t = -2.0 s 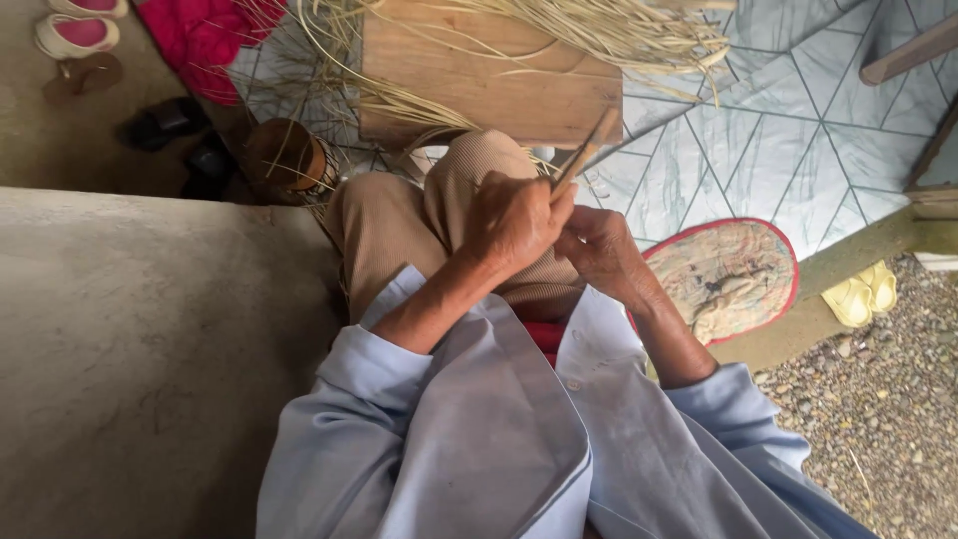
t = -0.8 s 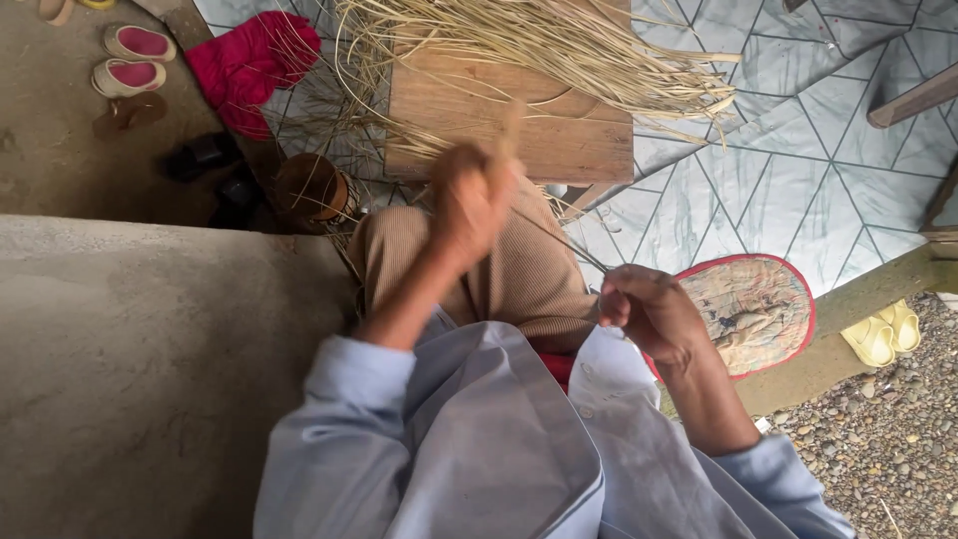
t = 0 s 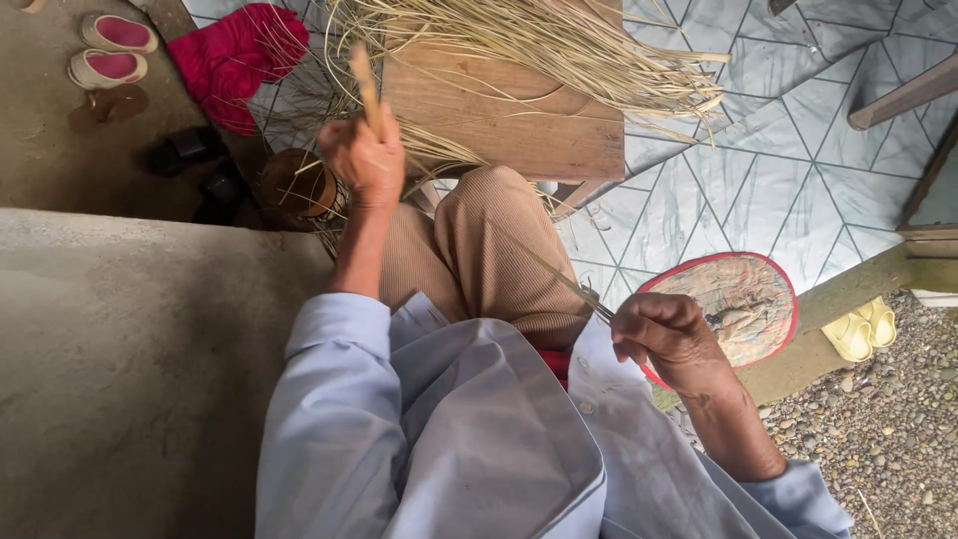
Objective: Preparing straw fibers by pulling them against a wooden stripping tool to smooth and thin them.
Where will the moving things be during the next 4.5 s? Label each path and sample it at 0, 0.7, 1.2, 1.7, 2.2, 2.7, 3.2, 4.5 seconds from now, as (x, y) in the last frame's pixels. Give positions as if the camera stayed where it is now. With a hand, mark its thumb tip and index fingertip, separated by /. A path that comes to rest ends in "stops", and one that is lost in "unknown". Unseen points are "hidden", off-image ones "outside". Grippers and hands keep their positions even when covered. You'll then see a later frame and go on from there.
flat wooden stripping tool: (373, 114) (577, 207) (427, 125) (570, 256) (405, 127) (598, 225) (558, 195) (535, 262)
small bunch of straw strands: (531, 255) (569, 266) (574, 296) (487, 227) (529, 248) (503, 205) (556, 255) (576, 264)
left hand: (386, 102)/(379, 121) (599, 228)/(568, 246) (455, 120)/(433, 143) (578, 241)/(588, 230) (426, 131)/(413, 158) (609, 238)/(579, 249) (559, 202)/(539, 227) (555, 256)/(545, 255)
right hand: (610, 316)/(616, 339) (575, 275)/(575, 291) (620, 300)/(619, 317) (579, 263)/(578, 277) (602, 309)/(602, 325) (579, 273)/(581, 290) (575, 274)/(578, 254) (589, 278)/(600, 293)

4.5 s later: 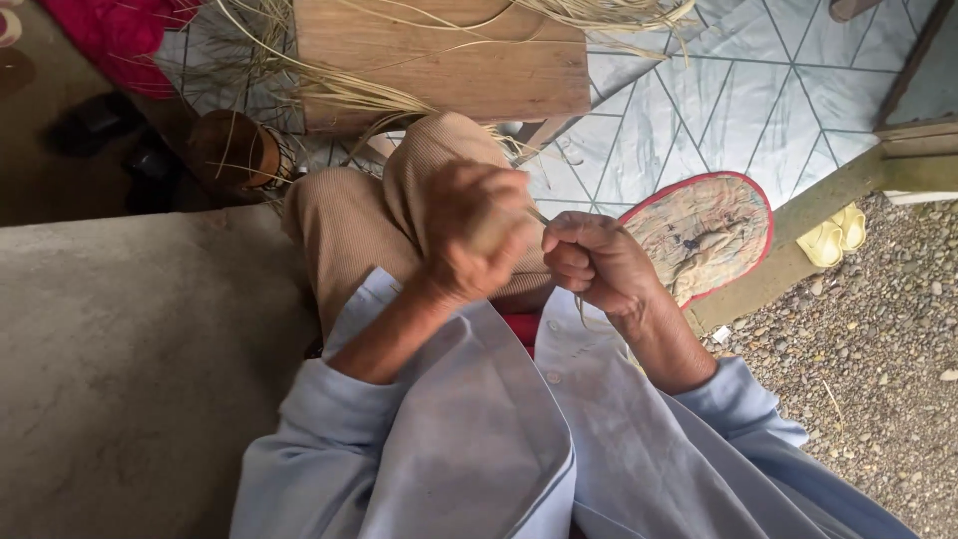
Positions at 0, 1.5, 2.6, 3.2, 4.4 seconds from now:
flat wooden stripping tool: (491, 225) (352, 76) (360, 134) (464, 111) (179, 83)
small bunch of straw strands: (539, 219) (484, 200) (480, 169) (483, 191) (360, 87)
left hand: (513, 216)/(502, 215) (370, 75)/(361, 104) (400, 142)/(406, 165) (494, 132)/(465, 153) (149, 11)/(165, 14)
right hand: (555, 231)/(568, 245) (589, 248)/(583, 259) (535, 217)/(533, 227) (540, 247)/(540, 264) (578, 182)/(576, 190)

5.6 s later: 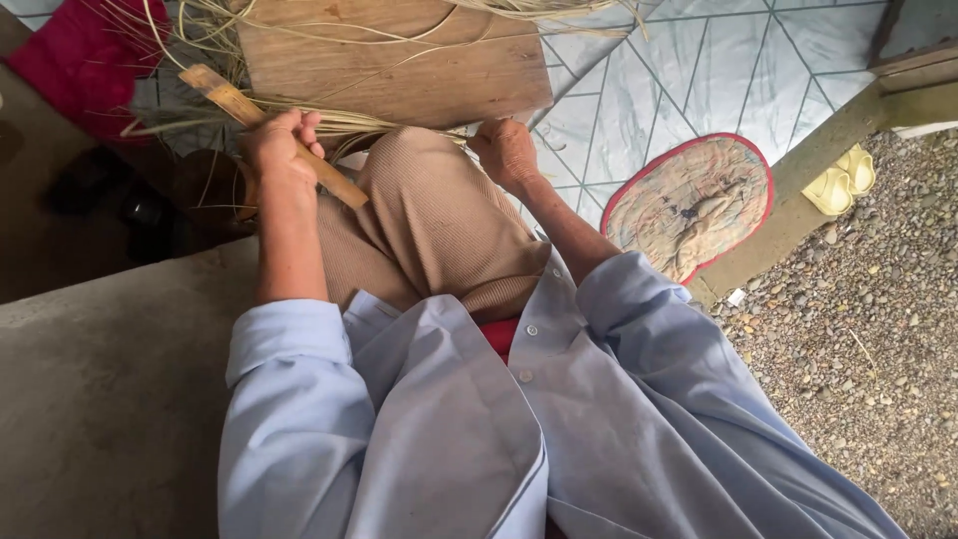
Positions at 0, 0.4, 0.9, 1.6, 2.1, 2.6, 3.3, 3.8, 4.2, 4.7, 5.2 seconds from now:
flat wooden stripping tool: (274, 136) (292, 151) (287, 164) (307, 207) (321, 205) (406, 188) (412, 180) (405, 182) (400, 178) (374, 145) (265, 80)
small bunch of straw strands: (367, 124) (346, 126) (342, 121) hidden hidden hidden hidden hidden hidden hidden hidden
small bunch of straw strands: hidden hidden hidden hidden (517, 30) (429, 105) (405, 96) (399, 112) (436, 179) (402, 141) (431, 82)
left hand: (296, 110)/(300, 115) (306, 130)/(301, 130) (306, 136)/(304, 143) (333, 185)/(333, 180) (347, 181)/(348, 176) (446, 170)/(439, 165) (448, 171)/(437, 173) (439, 160)/(434, 184) (439, 151)/(430, 167) (401, 107)/(387, 122) (279, 42)/(282, 42)
right hand: (472, 141)/(473, 145) (472, 153)/(469, 154) (470, 162)/(467, 160) unknown

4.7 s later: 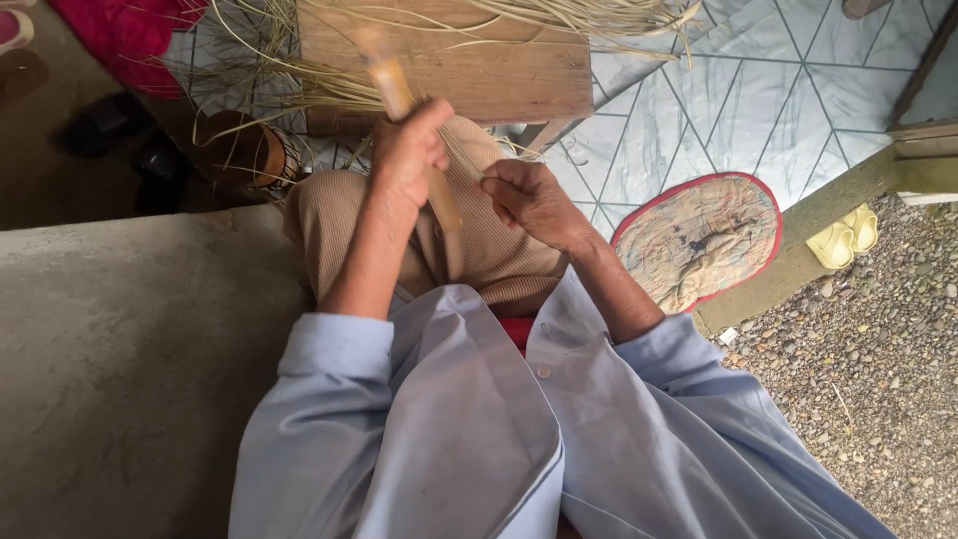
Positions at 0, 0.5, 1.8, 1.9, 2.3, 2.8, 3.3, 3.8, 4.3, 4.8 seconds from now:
flat wooden stripping tool: (416, 138) (314, 57) (293, 28) (283, 12) (260, 9) (394, 104) (58, 178) (337, 183) (502, 161) (440, 102)
small bunch of straw strands: (446, 138) (481, 85) (452, 44) (476, 52) (492, 61) (563, 131) (293, 131) (373, 94) (399, 141) (458, 176)
left hand: (450, 104)/(434, 117) (334, 22)/(337, 22) outside outside outside (423, 109)/(427, 117) outside (361, 182)/(359, 196) (519, 163)/(491, 185) (452, 93)/(445, 131)
right hand: (485, 180)/(482, 200) (676, 195)/(690, 168) (641, 115)/(652, 137) (722, 144)/(722, 167) (810, 232)/(789, 196) (799, 190)/(810, 182) (595, 164)/(588, 172) (496, 184)/(491, 199) (500, 199)/(511, 213) (484, 219)/(493, 248)

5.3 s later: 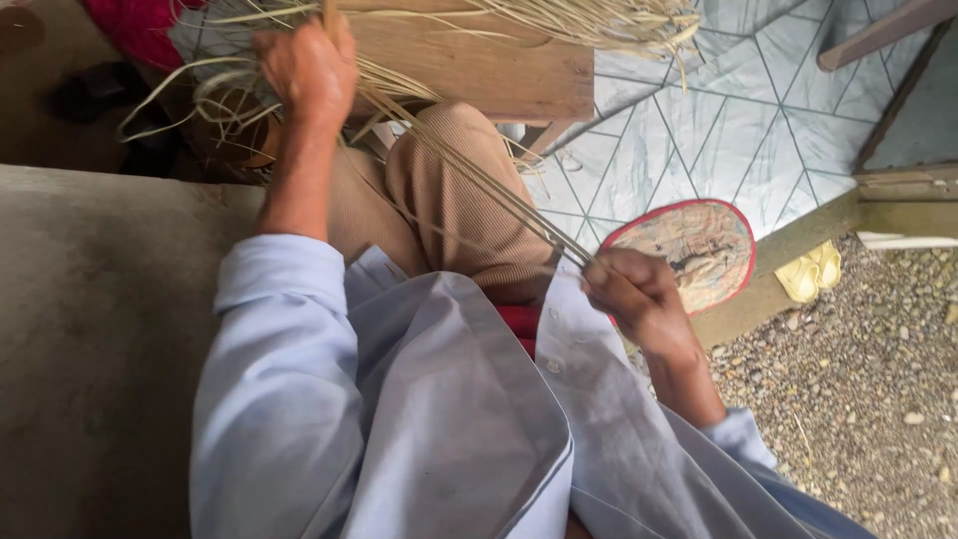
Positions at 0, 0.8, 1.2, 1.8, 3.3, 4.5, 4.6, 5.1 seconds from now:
flat wooden stripping tool: (332, 37) (551, 173) (447, 60) (253, 40) (295, 48) (517, 118) (485, 107) (314, 56)
small bunch of straw strands: (434, 142) (439, 132) (484, 155) (442, 177) (436, 177) (516, 195) (498, 184) (441, 170)
left hand: (347, 10)/(333, 55) (558, 170)/(538, 180) (461, 59)/(459, 93) (265, 17)/(256, 55) (298, 6)/(298, 42) (537, 128)/(518, 148) (501, 99)/(491, 134) (338, 37)/(328, 76)
right hand: (588, 269)/(601, 296) (542, 208)/(539, 220) (552, 249)/(556, 279) (688, 311)/(678, 290) (587, 312)/(596, 342) (527, 221)/(524, 239) (528, 239)/(525, 258) (597, 283)/(594, 297)

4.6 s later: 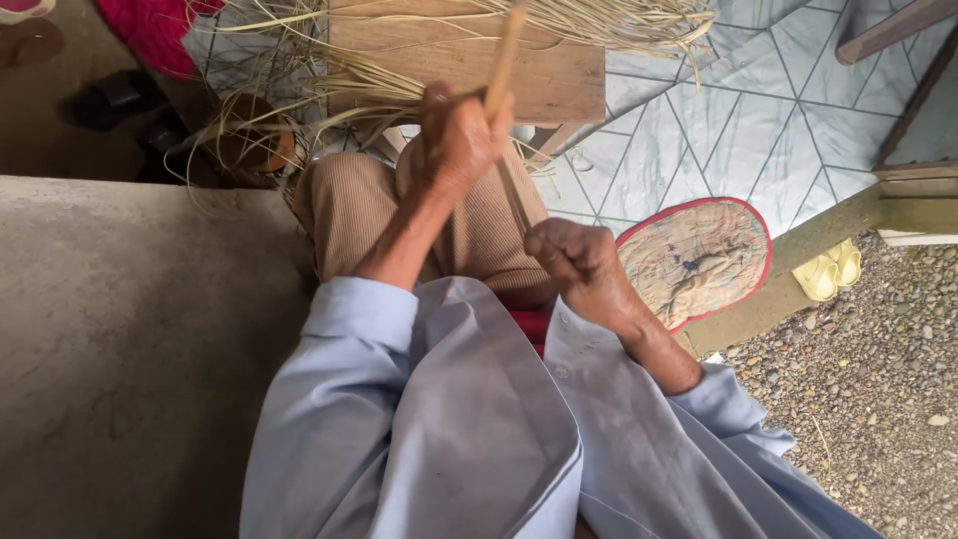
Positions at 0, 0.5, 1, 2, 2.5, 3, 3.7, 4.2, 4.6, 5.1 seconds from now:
flat wooden stripping tool: (493, 105) (323, 58) (556, 235) (367, 56) (563, 151) (398, 78) (561, 207) (356, 54) (445, 90) (571, 146)
small bunch of straw strands: (506, 183) (450, 170) (437, 160) (469, 155) (457, 143) (482, 189) (441, 162) (478, 192) (502, 189) (467, 155)
left hand: (509, 97)/(499, 132) (345, 39)/(337, 78) (585, 219)/(579, 198) (394, 39)/(380, 74) (575, 176)/(547, 189) (417, 71)/(413, 106) (585, 198)/(574, 197) (369, 35)/(369, 71) (468, 88)/(458, 117) (584, 171)/(556, 183)
right hand: (537, 238)/(534, 256) (607, 281)/(604, 296) (566, 209)/(565, 224) (574, 257)/(580, 283) (554, 217)/(551, 239) (621, 322)/(622, 327) (573, 212)/(576, 230) (575, 284)/(578, 311) (557, 255)/(563, 276) (561, 239)/(563, 264)

